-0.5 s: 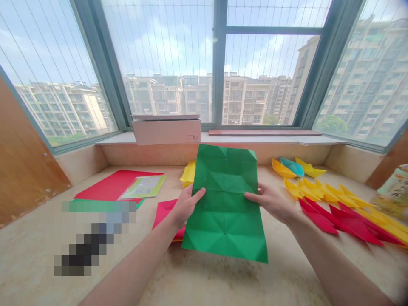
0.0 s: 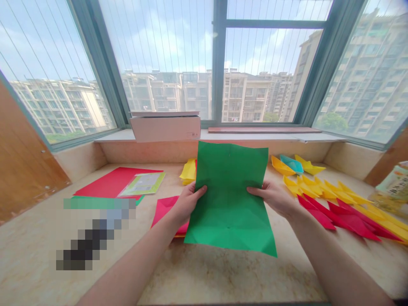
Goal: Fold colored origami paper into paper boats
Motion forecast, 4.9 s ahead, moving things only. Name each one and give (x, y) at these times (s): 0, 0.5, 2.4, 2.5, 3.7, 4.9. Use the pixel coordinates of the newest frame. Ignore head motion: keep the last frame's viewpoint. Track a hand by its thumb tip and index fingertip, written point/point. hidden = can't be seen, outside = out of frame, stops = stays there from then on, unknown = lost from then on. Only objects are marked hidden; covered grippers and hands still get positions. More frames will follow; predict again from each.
green origami paper sheet: (229, 196) (224, 212) (230, 204) (229, 200) (225, 179) (232, 172)

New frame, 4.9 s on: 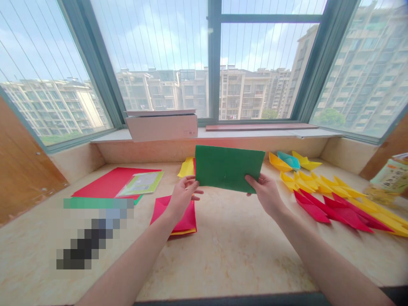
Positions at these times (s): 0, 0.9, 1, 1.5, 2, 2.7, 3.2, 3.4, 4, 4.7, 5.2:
green origami paper sheet: (228, 169) (220, 190) (220, 191) (225, 197) (229, 189) (224, 195) (223, 200) (223, 201) (222, 201) (226, 233) (227, 215)
left hand: (201, 181)/(198, 177) (211, 191)/(213, 179) (213, 193)/(216, 182) (215, 195)/(220, 190) (217, 198)/(224, 196) (209, 185)/(209, 184) (208, 185)/(210, 182) (209, 186)/(211, 185) (208, 187)/(208, 191) (218, 206)/(224, 204) (214, 201)/(218, 198)
right hand: (246, 177)/(243, 176) (235, 185)/(234, 168) (235, 184)/(229, 172) (236, 185)/(229, 182) (240, 181)/(234, 177) (236, 187)/(227, 182) (235, 190)/(226, 185) (234, 192)/(225, 189) (234, 192)/(225, 190) (242, 187)/(234, 179) (235, 198)/(232, 196)

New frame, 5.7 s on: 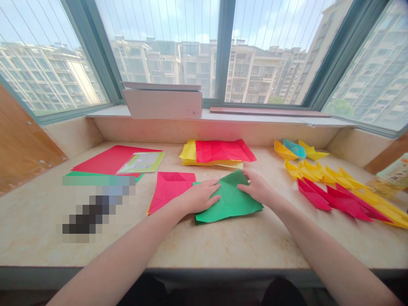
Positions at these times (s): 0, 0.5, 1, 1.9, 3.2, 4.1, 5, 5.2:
green origami paper sheet: (229, 199) (225, 204) (223, 206) (228, 203) (228, 184) (235, 200) (237, 204) (237, 205)
left hand: (221, 197)/(222, 187) (220, 196)/(220, 189) (219, 192)/(222, 186) (217, 192)/(224, 187) (218, 175)/(217, 167) (224, 185)/(226, 170) (228, 196)/(237, 177) (228, 195)/(230, 171)
right hand: (239, 186)/(235, 175) (242, 194)/(221, 184) (240, 197)/(220, 193) (237, 185)/(235, 188) (239, 183)/(232, 178) (235, 177)/(226, 183) (235, 177)/(228, 186) (236, 176)/(228, 182)

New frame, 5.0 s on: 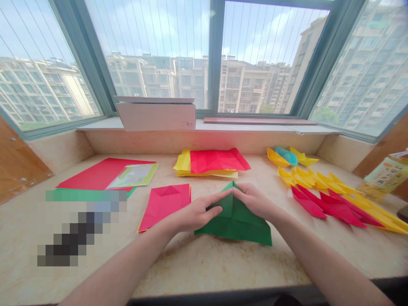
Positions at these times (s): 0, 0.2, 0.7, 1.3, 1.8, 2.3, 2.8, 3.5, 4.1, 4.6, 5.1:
green origami paper sheet: (233, 218) (233, 219) (233, 218) (232, 221) (231, 219) (232, 205) (227, 199) (219, 203) (223, 195) (212, 192) (215, 176)
left hand: (224, 210)/(232, 189) (224, 209)/(225, 183) (226, 217)/(231, 188) (227, 208)/(230, 216) (229, 212)/(229, 218) (216, 190)/(221, 195) (206, 180)/(211, 183) (194, 173)/(202, 178) (205, 183)/(214, 185) (208, 181)/(212, 185) (223, 203)/(226, 189)
right hand: (230, 190)/(224, 198) (231, 188)/(223, 194) (230, 193)/(222, 197) (227, 195)/(230, 204) (228, 192)/(234, 204) (239, 178)/(239, 192) (242, 172)/(238, 184) (236, 179)/(239, 197) (240, 173)/(233, 176) (232, 183)/(235, 198) (238, 178)/(235, 193)

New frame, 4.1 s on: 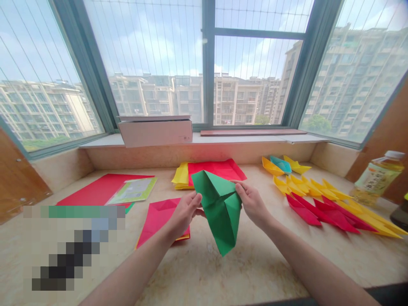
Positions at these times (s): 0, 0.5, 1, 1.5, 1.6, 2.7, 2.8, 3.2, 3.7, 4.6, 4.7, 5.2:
green origami paper sheet: (219, 207) (209, 204) (211, 188) (215, 193) (215, 193) (216, 202) (216, 201) (213, 198) (212, 195) (205, 188) (207, 189) (216, 186)
left hand: (202, 195)/(211, 197) (204, 193)/(209, 196) (218, 215)/(222, 200) (219, 207)/(215, 209) (216, 204)/(215, 206) (219, 204)/(216, 216) (217, 203)/(214, 213) (214, 201)/(209, 214) (213, 201)/(210, 216) (200, 191)/(205, 193) (201, 192)/(206, 192) (206, 196)/(202, 178)
right hand: (235, 184)/(229, 187) (228, 194)/(231, 209) (233, 188)/(232, 204) (209, 218)/(209, 229) (208, 218)/(209, 231) (223, 204)/(224, 191) (224, 204)/(225, 191) (225, 204)/(219, 199) (220, 212)/(214, 205) (224, 207)/(211, 198) (228, 205)/(213, 197) (231, 191)/(223, 186)

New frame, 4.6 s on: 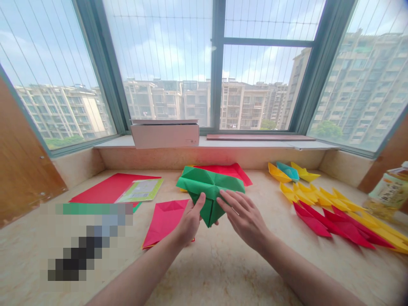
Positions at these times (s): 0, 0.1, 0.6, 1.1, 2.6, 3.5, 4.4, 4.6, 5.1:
green origami paper sheet: (212, 191) (213, 192) (222, 190) (217, 200) (219, 211) (218, 216) (215, 208) (216, 208) (213, 196)
left hand: (206, 194)/(211, 196) (207, 195)/(212, 196) (213, 200)/(209, 182) (205, 198)/(207, 187) (199, 191)/(220, 191) (208, 195)/(222, 197) (206, 194)/(212, 205) (207, 195)/(213, 203) (201, 189)/(204, 189)
right hand: (230, 212)/(217, 201) (233, 210)/(219, 201) (237, 196)/(229, 190) (233, 204)/(223, 199) (225, 208)/(219, 204) (215, 228)/(211, 209) (208, 236)/(207, 231) (213, 232)/(210, 229) (230, 203)/(224, 205)

